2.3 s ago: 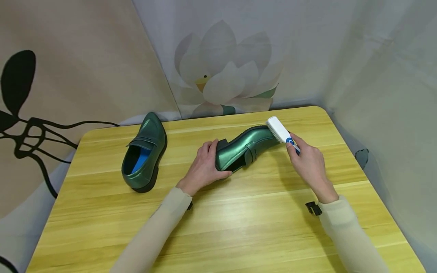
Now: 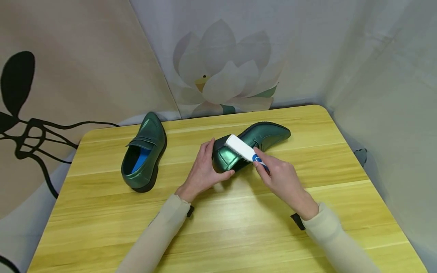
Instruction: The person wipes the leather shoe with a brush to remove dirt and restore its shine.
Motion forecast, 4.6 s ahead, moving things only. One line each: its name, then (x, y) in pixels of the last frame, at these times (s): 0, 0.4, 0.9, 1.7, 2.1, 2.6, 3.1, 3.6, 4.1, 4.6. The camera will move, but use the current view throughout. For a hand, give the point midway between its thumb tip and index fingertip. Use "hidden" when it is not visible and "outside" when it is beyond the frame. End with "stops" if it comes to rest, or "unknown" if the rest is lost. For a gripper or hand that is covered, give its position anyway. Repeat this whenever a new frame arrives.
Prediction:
white and blue shoe brush: (247, 152) (252, 149) (239, 161) (249, 152) (269, 139) (268, 140) (280, 134) (281, 136) (252, 148) (249, 148)
right hand: (250, 157) (255, 155) (245, 165) (253, 157) (271, 144) (270, 145) (281, 139) (283, 140) (256, 151) (252, 151)

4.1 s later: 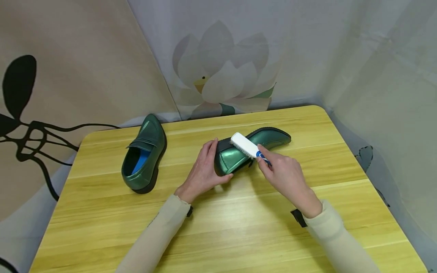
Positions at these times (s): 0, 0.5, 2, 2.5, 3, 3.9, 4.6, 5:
white and blue shoe brush: (251, 149) (248, 149) (243, 152) (242, 154) (262, 142) (272, 140) (288, 138) (299, 141)
right hand: (255, 151) (251, 151) (247, 154) (246, 157) (263, 148) (273, 145) (289, 141) (301, 149)

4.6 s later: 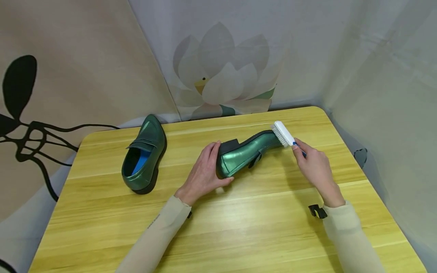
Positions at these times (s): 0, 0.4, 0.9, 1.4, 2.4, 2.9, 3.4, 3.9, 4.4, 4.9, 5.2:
white and blue shoe brush: (288, 139) (299, 142) (281, 137) (297, 140) (290, 138) (261, 150) (247, 160) (252, 157) (258, 151) (263, 146) (280, 138)
right hand: (290, 142) (301, 150) (285, 144) (299, 146) (291, 145) (266, 156) (251, 166) (256, 165) (261, 160) (267, 153) (282, 145)

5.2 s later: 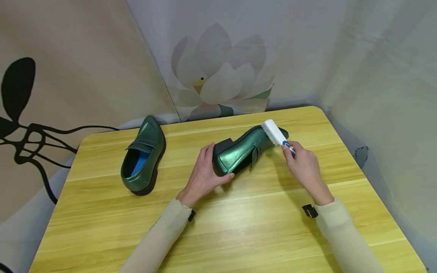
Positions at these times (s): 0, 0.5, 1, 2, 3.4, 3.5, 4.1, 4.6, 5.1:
green leather loafer: (247, 147) (247, 148) (246, 148) (246, 146) (241, 140) stops
white and blue shoe brush: (279, 137) (267, 138) (293, 137) (275, 136) (292, 133) (290, 133) (288, 134) (284, 138) (283, 139)
left hand: (220, 158) (220, 159) (219, 159) (218, 158) (211, 150) (210, 149) (209, 151) (227, 136) (233, 138)
right hand: (281, 145) (271, 144) (294, 143) (278, 142) (293, 140) (292, 141) (290, 141) (286, 145) (285, 146)

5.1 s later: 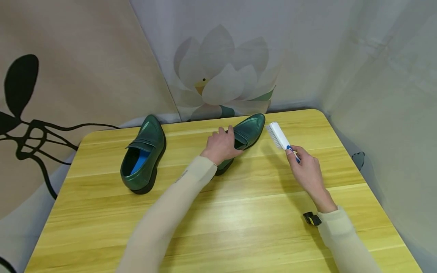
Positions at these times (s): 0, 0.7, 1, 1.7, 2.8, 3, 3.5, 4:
green leather loafer: (238, 141) (233, 133) (225, 129) (189, 121) (90, 145) (98, 150) (111, 155) (110, 156)
white and blue shoe brush: (283, 141) (284, 140) (280, 140) (279, 140) (275, 141) stops
left hand: (233, 139) (223, 135) (213, 135) (178, 134) (75, 151) (85, 152) (99, 158) (99, 150)
right hand: (284, 148) (285, 147) (281, 148) (279, 147) (276, 149) stops

